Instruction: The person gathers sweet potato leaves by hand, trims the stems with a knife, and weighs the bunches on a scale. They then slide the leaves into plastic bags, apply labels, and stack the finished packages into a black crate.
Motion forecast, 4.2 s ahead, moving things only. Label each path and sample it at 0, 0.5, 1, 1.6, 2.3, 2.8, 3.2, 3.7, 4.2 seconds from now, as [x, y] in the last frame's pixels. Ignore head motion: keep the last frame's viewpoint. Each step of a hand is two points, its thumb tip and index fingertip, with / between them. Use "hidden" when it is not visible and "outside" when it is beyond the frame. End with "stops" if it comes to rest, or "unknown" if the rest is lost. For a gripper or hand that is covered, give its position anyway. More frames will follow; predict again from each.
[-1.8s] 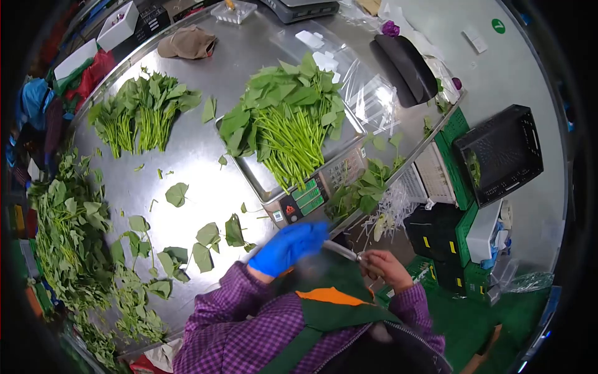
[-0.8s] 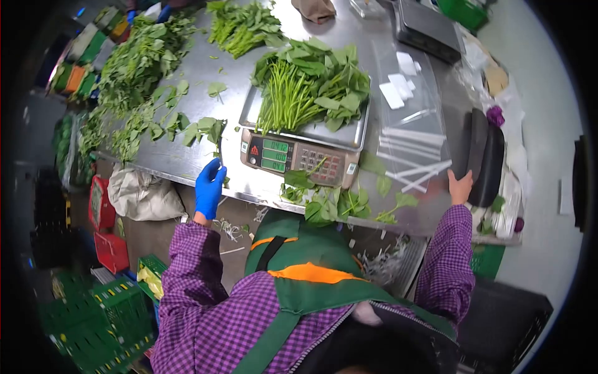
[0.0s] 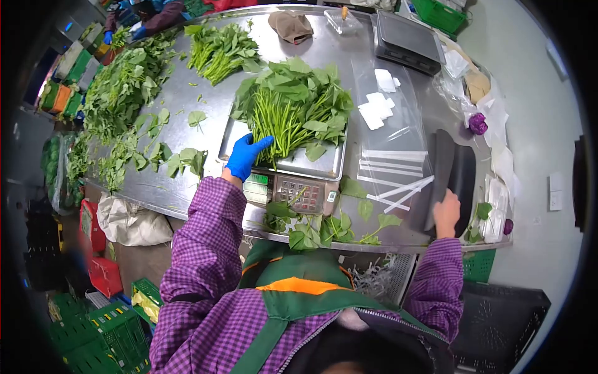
curled black plastic sheet: [451, 183] [434, 186] stops
small bunch of sweet potato leaves: hidden hidden [311, 125] [318, 125] [207, 160] [187, 189] [191, 170] [204, 107] [201, 108]
left hand: [270, 139]/[261, 134] [284, 127]/[254, 93] [271, 126]/[250, 97] [285, 135]/[250, 100] [226, 186]/[234, 171] [204, 208]/[204, 193] [206, 190]/[205, 175] [208, 117]/[205, 115] [256, 130]/[237, 109]
right hand: [440, 201]/[446, 192] [295, 138]/[297, 142] [292, 141]/[295, 139] [297, 146]/[297, 143] [226, 208]/[233, 195] [219, 218]/[225, 214] [222, 219]/[225, 213] [315, 157]/[318, 156] [289, 155]/[301, 153]

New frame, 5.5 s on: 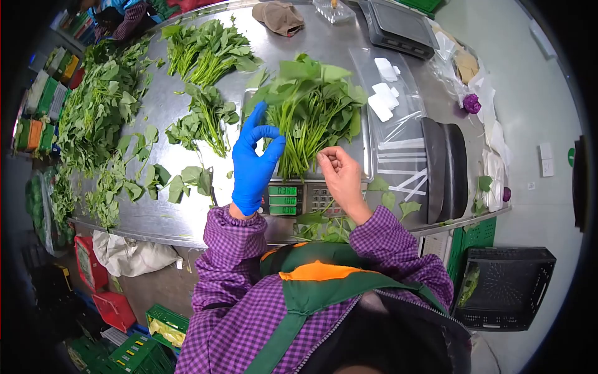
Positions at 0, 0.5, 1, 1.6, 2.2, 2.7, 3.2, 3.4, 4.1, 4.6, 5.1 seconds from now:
large bunch of sweet potato leaves: [305, 114] [305, 114] [305, 114] [305, 114] [313, 105] [435, 136] [444, 166] [440, 166] [433, 164] [444, 165] [449, 167]
sprig of sweet potato leaves: hidden [348, 107] [255, 113] [209, 115] hidden hidden hidden hidden hidden hidden hidden
left hand: [278, 142]/[276, 135] [277, 145]/[274, 138] [270, 168]/[272, 152] [201, 142]/[194, 138] [311, 120]/[312, 116] [418, 162]/[420, 161] [446, 184]/[433, 173] [431, 181]/[424, 172] [431, 185]/[420, 165] [439, 194]/[430, 177] [446, 189]/[453, 157]
right hand: [320, 157]/[320, 156] [339, 127]/[340, 128] [286, 172]/[283, 162] [308, 226]/[304, 217] [322, 124]/[313, 123] [428, 182]/[435, 156] [442, 203]/[455, 181] [460, 200]/[465, 186] [455, 183]/[460, 166] [472, 182]/[472, 168] [447, 189]/[448, 185]

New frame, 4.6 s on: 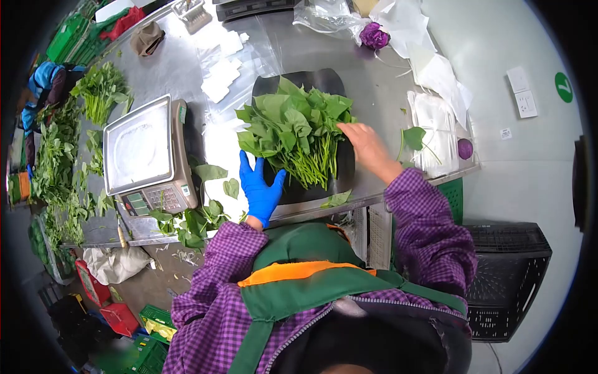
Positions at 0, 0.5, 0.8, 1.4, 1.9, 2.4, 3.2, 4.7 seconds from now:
curled black plastic sheet: [304, 134] [307, 139] [300, 147] [297, 165] [325, 189] [319, 201] [260, 178] [247, 164]
large bunch of sweet potato leaves: [299, 129] [316, 128] [309, 143] [318, 164] [342, 199] [329, 194] [269, 163] [267, 167]
clear plastic bag with label: hidden hidden [239, 76] [239, 76] [240, 98] [241, 115] [234, 100] [244, 134]
left hand: [285, 171]/[261, 152] [297, 162]/[303, 114] [286, 169]/[302, 126] [283, 160]/[283, 157] [276, 141]/[271, 128] [278, 143]/[279, 139] [249, 163]/[228, 146] [225, 166]/[218, 155]
right hand: [354, 142]/[342, 122] [301, 161]/[306, 155] [300, 121]/[300, 102] [307, 157]/[299, 126] [330, 235]/[354, 199] [325, 241]/[346, 207] [263, 189]/[282, 150] [286, 157]/[289, 154]

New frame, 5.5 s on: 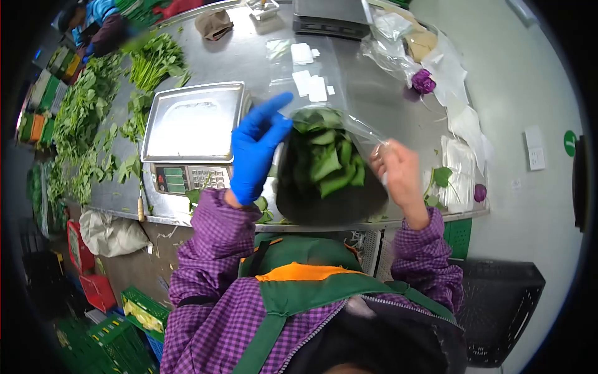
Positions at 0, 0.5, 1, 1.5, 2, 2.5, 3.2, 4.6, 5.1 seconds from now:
curled black plastic sheet: [329, 182] [325, 154] [382, 199] [394, 189] [488, 147] [456, 96] hidden hidden hidden
large bunch of sweet potato leaves: [327, 154] [350, 154] [356, 174] [357, 165] [349, 173] [344, 179] [329, 188] stops
clear plastic bag with label: [325, 140] [347, 151] [344, 165] [337, 158] [340, 178] [339, 190] [325, 198] stops
left hand: [287, 127]/[282, 96] [310, 192]/[310, 120] [310, 209]/[318, 120] [309, 189]/[313, 112] [330, 195]/[345, 127] [328, 229]/[342, 218] [248, 287]/[242, 283] [246, 300]/[248, 300] [241, 295]/[241, 295]
right hand: [386, 152]/[381, 160] [409, 165]/[397, 174] [421, 184]/[420, 187] [404, 219]/[385, 194] unknown

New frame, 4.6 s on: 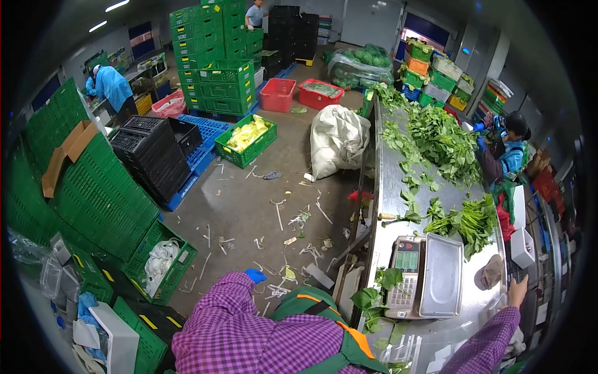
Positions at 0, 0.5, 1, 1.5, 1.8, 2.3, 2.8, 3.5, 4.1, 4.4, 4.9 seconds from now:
white adhesive backing strip: hidden hidden hidden hidden hidden hidden hidden [326, 370] outside outside outside
left hand: [267, 279]/[262, 277] [274, 276]/[270, 273] [280, 272]/[277, 273] [284, 273]/[280, 272] [292, 271]/[288, 271] [293, 271]/[288, 272] [369, 289]/[367, 293] [379, 368]/[379, 364] [329, 370]/[324, 372] [326, 369]/[318, 373] [317, 371]/[311, 373]
right hand: [515, 281]/[527, 275] [500, 293]/[514, 282] [519, 271]/[532, 268] [509, 273]/[521, 271] [503, 276]/[515, 272] [450, 344]/[459, 339] outside outside outside outside outside

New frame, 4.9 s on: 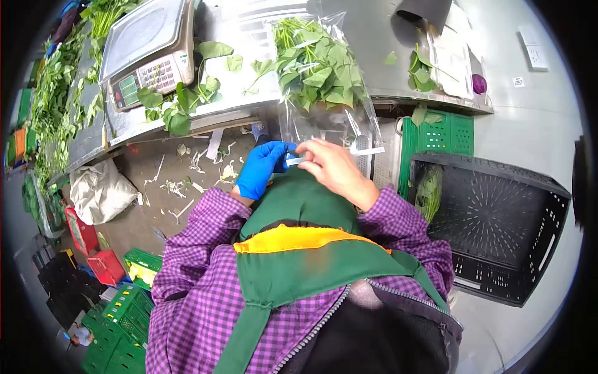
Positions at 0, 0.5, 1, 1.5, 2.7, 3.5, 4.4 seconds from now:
large bunch of sweet potato leaves: [316, 65] [312, 65] [312, 64] [308, 66] [316, 24] [395, 74] [458, 211]
clear plastic bag with label: [322, 89] [316, 83] [314, 81] [307, 64] [313, 18] [396, 73] [464, 219]
left hand: [282, 146]/[291, 149] [275, 141]/[283, 144] [263, 129]/[268, 110] [251, 104]/[257, 106] [274, 50]/[291, 40] [350, 86]/[375, 74] [435, 182]/[435, 188]
right hand: [306, 166]/[305, 152] [325, 184]/[328, 177] [369, 133]/[370, 115] [363, 98]/[360, 102] outside [362, 127]/[369, 115] [445, 251]/[469, 258]

